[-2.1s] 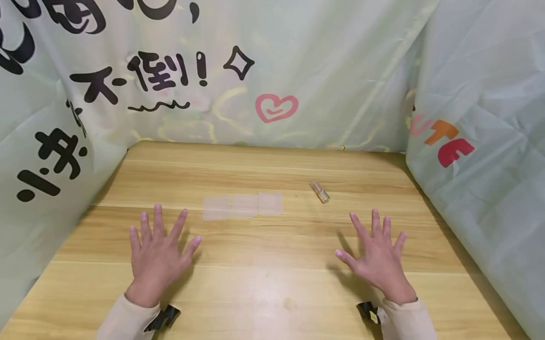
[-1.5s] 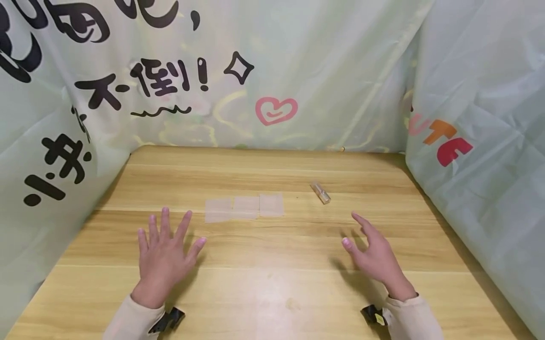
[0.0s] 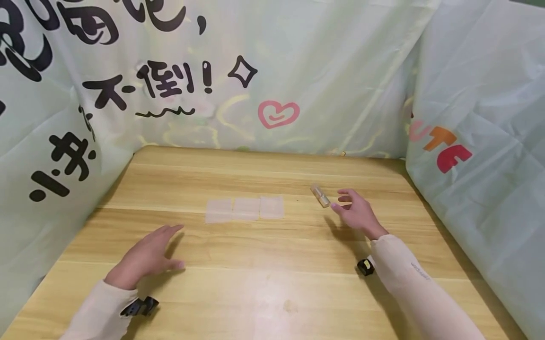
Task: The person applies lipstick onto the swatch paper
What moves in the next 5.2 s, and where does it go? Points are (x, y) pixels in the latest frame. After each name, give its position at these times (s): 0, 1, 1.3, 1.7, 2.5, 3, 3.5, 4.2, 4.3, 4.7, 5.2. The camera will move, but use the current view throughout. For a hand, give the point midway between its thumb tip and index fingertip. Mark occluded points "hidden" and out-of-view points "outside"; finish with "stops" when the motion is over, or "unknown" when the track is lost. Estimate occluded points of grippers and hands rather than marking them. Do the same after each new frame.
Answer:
left hand: (187, 248) (184, 257) (183, 259) (183, 260) (183, 260) (183, 260) (185, 258) (189, 247) (190, 244) (197, 235) (207, 226)
right hand: (340, 198) (329, 195) stops

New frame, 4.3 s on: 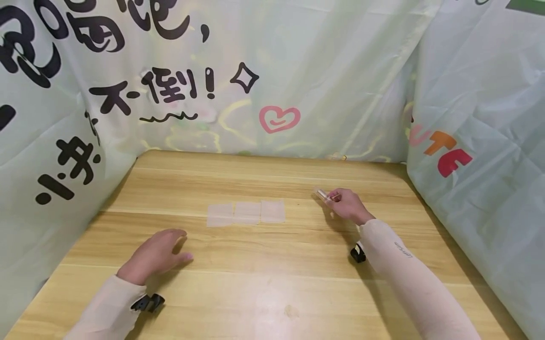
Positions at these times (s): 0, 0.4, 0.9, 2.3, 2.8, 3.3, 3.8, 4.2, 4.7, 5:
red lipstick in silver tube: (325, 197) (324, 197) (323, 196) (306, 204) (301, 208) (294, 212) (288, 218) (283, 223) stops
clear pink lipstick cap: (319, 193) (317, 194) (316, 191) (299, 200) (292, 204) (285, 210) (278, 217) (273, 222) (272, 227) (272, 228)
left hand: (192, 247) (198, 238) (209, 229) (238, 221) (249, 221) (261, 219) (273, 222) (280, 225) (281, 232) (281, 233)
right hand: (332, 200) (331, 201) (330, 200) (315, 210) (310, 213) (305, 218) (299, 221) (293, 226) stops

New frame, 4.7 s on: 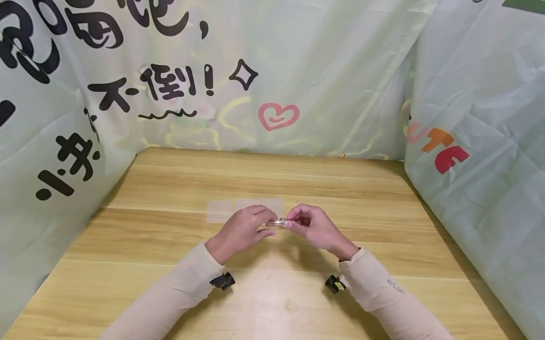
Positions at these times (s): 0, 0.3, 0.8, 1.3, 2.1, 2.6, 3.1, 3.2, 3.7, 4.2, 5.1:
red lipstick in silver tube: (282, 223) (282, 223) (284, 224) (287, 221) (291, 218) stops
clear pink lipstick cap: (271, 223) (271, 224) (271, 224) (265, 222) (265, 224) (263, 229) (261, 234) (261, 235) (260, 239) (260, 242) (259, 243)
left hand: (280, 228) (280, 229) (279, 229) (274, 225) (271, 228) (271, 233) (270, 237) (270, 238) (268, 243) (267, 246) (267, 248)
right hand: (291, 225) (291, 226) (293, 227) (299, 224) (302, 220) (304, 217) (305, 215) (305, 215) (305, 217) stops

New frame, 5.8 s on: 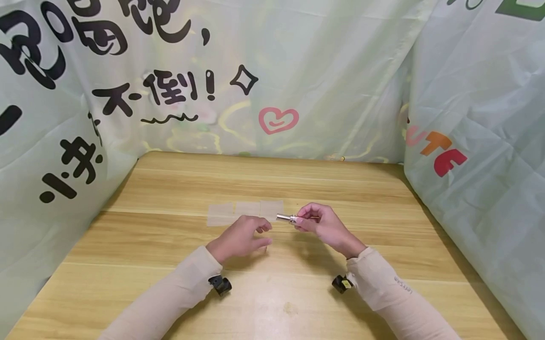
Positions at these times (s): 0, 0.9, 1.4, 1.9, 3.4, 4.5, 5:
red lipstick in silver tube: (290, 219) (285, 210) (284, 207) stops
left hand: (276, 238) (281, 212) (285, 205) stops
right hand: (301, 221) (297, 214) (296, 213) (294, 214) (295, 210) (296, 207) (298, 205)

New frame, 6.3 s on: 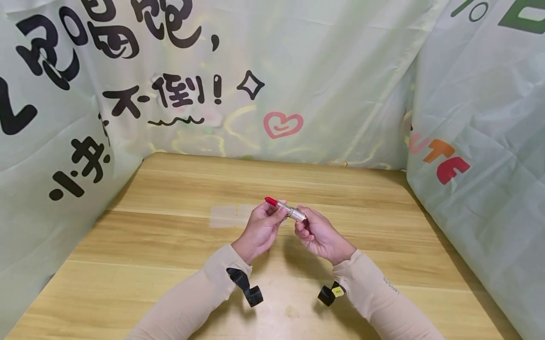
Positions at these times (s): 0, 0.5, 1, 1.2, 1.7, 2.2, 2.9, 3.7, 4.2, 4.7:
red lipstick in silver tube: (287, 209) (287, 210) (285, 209) (283, 208) (283, 203) (283, 200) (281, 198) (271, 198) (269, 196) (267, 196)
left hand: (292, 206) (291, 207) (289, 207) (286, 207) (272, 204) (250, 206) (227, 205) (218, 212) (219, 217) (220, 219)
right hand: (300, 211) (299, 209) (298, 208) (297, 208) (298, 202) (295, 198) (292, 195) (281, 196) (277, 194) (276, 194)

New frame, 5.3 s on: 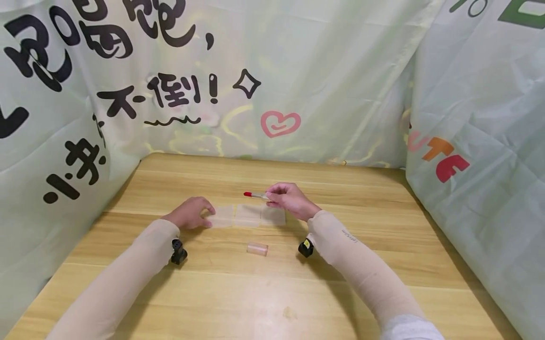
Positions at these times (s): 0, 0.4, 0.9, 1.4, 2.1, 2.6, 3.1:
red lipstick in silver tube: (261, 195) (257, 196) (251, 197) (244, 199) (237, 201) stops
right hand: (270, 195) (266, 196) (260, 197) (253, 199) (245, 201) (242, 201) (241, 200)

